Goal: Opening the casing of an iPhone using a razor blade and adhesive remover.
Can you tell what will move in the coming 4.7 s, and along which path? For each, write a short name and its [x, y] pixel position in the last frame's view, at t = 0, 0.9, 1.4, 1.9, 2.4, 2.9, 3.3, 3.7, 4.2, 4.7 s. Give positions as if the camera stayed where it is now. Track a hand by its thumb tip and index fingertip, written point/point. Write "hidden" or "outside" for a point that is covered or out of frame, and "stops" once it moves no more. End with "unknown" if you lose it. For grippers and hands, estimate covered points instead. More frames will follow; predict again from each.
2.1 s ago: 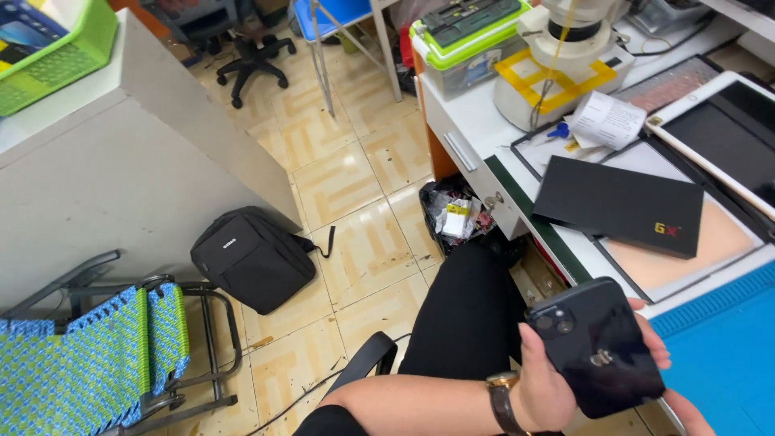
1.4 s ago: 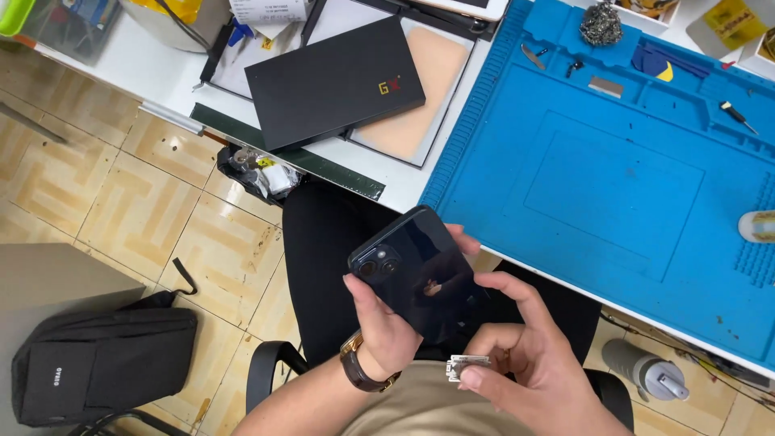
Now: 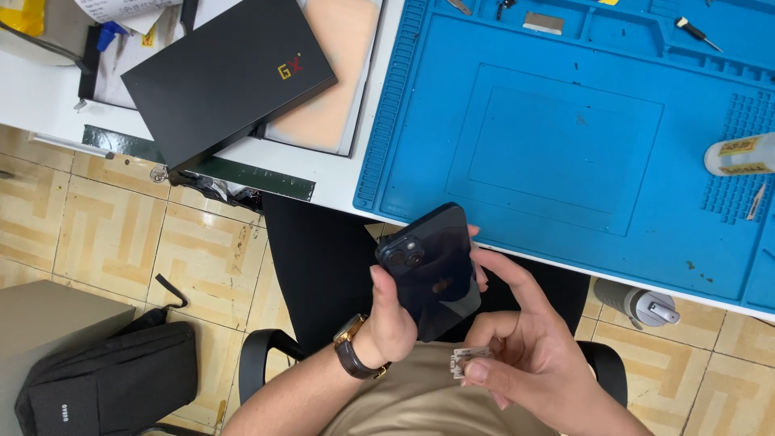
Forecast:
dark blue iPhone: [429, 272] [402, 269] [404, 269] [410, 272] [394, 261] [376, 277] [415, 276] [475, 297] [500, 294] [500, 292]
double-edge razor blade: [471, 362] [488, 376] [482, 376] [494, 384] [486, 386] [473, 375] [474, 410] [502, 320] [530, 231] [526, 234]
left hand: [370, 271]/[474, 235] [318, 258]/[439, 235] [322, 260]/[445, 238] [329, 261]/[456, 244] [305, 250]/[434, 228] [295, 258]/[424, 238] [338, 244]/[467, 238] [425, 235]/[529, 272] [471, 234]/[550, 284] [470, 234]/[544, 284]
right hand: [464, 362]/[474, 252] [479, 379]/[463, 285] [473, 380]/[464, 283] [487, 388]/[470, 289] [475, 388]/[459, 284] [463, 379]/[448, 280] [459, 421]/[437, 362] [578, 305]/[570, 291] [536, 232]/[539, 231] [528, 238]/[534, 234]

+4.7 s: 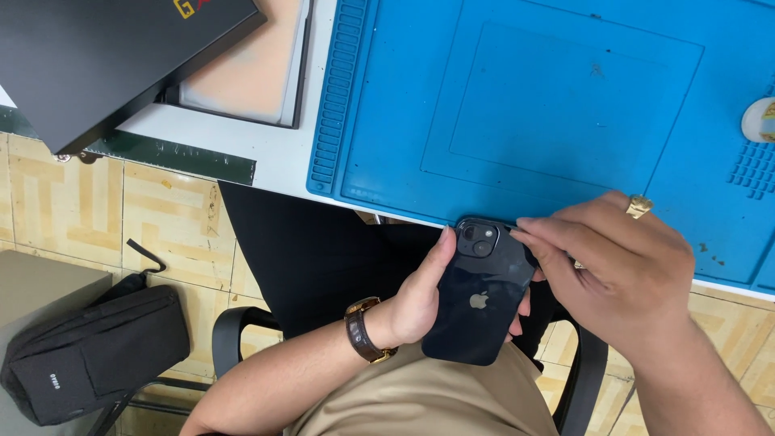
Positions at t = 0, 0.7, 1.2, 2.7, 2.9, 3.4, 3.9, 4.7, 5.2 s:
dark blue iPhone: [481, 292] [478, 286] [474, 278] [470, 277] [468, 274] [485, 287] [489, 306] [489, 302] [490, 299]
double-edge razor blade: [513, 226] [503, 222] [497, 233] [486, 228] [484, 228] [503, 234] [502, 225] stops
needle-tip adhesive remover bottle: [760, 120] [760, 120] [760, 120] [760, 120] [760, 120] [760, 120] [769, 137] [592, 248] [739, 173]
left hand: [447, 224]/[532, 281] [446, 229]/[532, 278] [443, 231]/[512, 290] [445, 235]/[500, 282] [442, 231]/[505, 292] [449, 230]/[537, 281] [448, 232]/[544, 285] stops
right hand: [516, 232]/[524, 228] [505, 227]/[500, 222] [499, 244]/[513, 232] [496, 232]/[501, 238] [496, 233]/[497, 240] [543, 247]/[542, 197] [750, 159]/outside [565, 275]/[592, 218] [725, 208]/[760, 120]

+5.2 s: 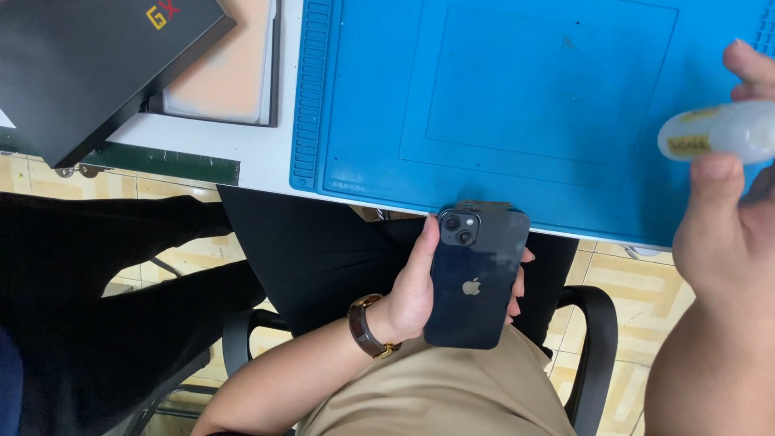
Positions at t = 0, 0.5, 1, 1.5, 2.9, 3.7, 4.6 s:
dark blue iPhone: [475, 279] [472, 273] [467, 270] [458, 294] [483, 392] [485, 395] [482, 387]
double-edge razor blade: [483, 205] [483, 213] [470, 210] [487, 287] [548, 428] [543, 433] [537, 423]
needle-tip adhesive remover bottle: [721, 133] [707, 121] stops
left hand: [430, 214]/[529, 260] [429, 218]/[526, 260] [437, 217]/[505, 266] [409, 290]/[510, 286] outside/[534, 336] outside/[534, 338] outside/[532, 337]
right hand: [694, 165]/[726, 73] [582, 270]/[601, 237] [480, 205]/[479, 203] [504, 291]/[491, 261] outside/[538, 401] outside/[529, 401] outside/[518, 394]

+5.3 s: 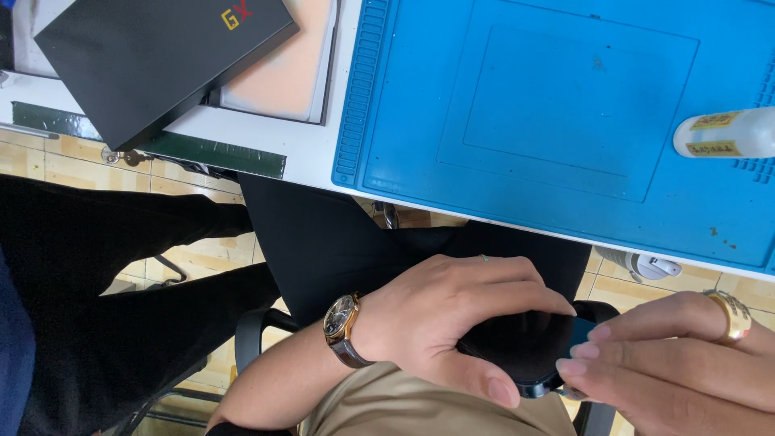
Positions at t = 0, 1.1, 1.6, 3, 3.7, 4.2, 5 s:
dark blue iPhone: [527, 349] [563, 195] [559, 192] [558, 181] [572, 186] [558, 188] [550, 189]
double-edge razor blade: [572, 392] [639, 252] [647, 247] [638, 250] [650, 259] [678, 264] [662, 267]
left hand: [515, 392]/[569, 310] [609, 177]/[621, 191] [591, 223]/[632, 231] [615, 219]/[611, 232] [600, 208]/[607, 228] [593, 218]/[595, 239] [591, 229]/[576, 249]
right hand: outside/[553, 364] [654, 249]/[658, 235] [658, 239]/[655, 224] [650, 261]/[657, 237] [650, 266]/[665, 251] [675, 290]/[698, 250] [670, 273]/[693, 257]

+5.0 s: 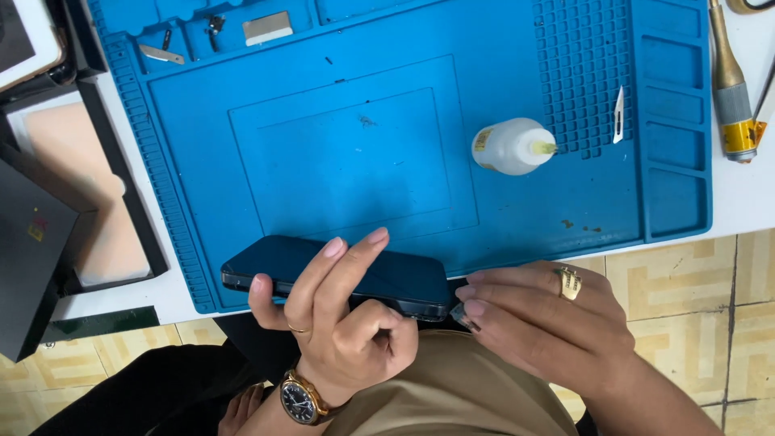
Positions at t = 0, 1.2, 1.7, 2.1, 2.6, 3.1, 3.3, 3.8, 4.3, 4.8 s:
dark blue iPhone: [335, 277] [336, 276] [336, 273] [336, 274] [335, 275] [345, 283] [310, 294] [225, 305] [225, 313] [169, 336]
double-edge razor blade: [465, 317] [458, 289] [490, 251] [452, 209] stops
left hand: [388, 301]/[384, 324] [408, 307]/[388, 323] [394, 298]/[388, 321] [373, 305]/[390, 320] [346, 301]/[358, 312] [324, 295]/[303, 301] [312, 291]/[249, 312] [281, 280]/[131, 324] [287, 303]/[136, 331] [272, 306]/[88, 404]
right hand: [466, 326]/[471, 310] [456, 296]/[463, 292] [477, 258]/[505, 241] [473, 319]/[482, 299] [446, 288]/[444, 273] [437, 293]/[424, 272] [394, 318]/[387, 278] [308, 332]/[294, 325] [300, 322]/[263, 354] [246, 356]/[210, 361]

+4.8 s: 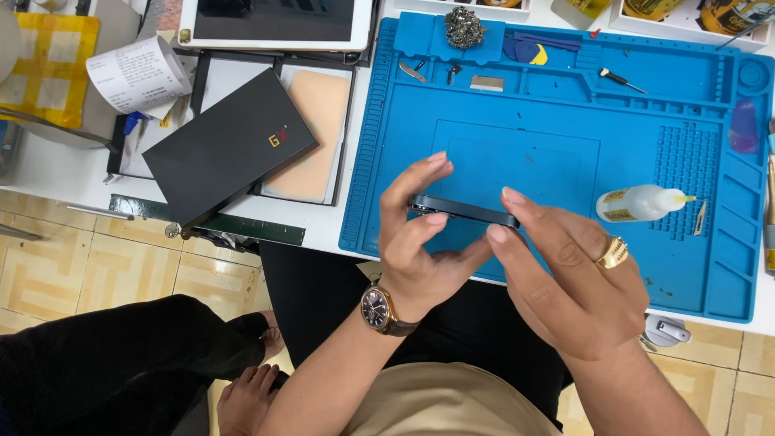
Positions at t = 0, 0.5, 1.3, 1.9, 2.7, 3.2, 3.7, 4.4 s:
dark blue iPhone: [464, 212] [468, 212] [452, 231] [454, 230] [458, 228] [461, 223] stops
needle-tip adhesive remover bottle: [637, 203] [637, 203] [637, 203] [601, 319] [606, 322] [653, 202] [635, 186] [635, 186]
left hand: [503, 228]/[443, 218] [496, 219]/[474, 226] [468, 243]/[500, 249] [487, 239]/[497, 260] [497, 229]/[461, 256] [504, 224]/[471, 254] [496, 213]/[493, 234] [507, 210]/[492, 236]
right hand: [512, 238]/[494, 231] [507, 223]/[503, 229] [656, 224]/[726, 210] [555, 359]/[594, 270] [569, 345]/[598, 280] [647, 213]/[680, 184] unknown

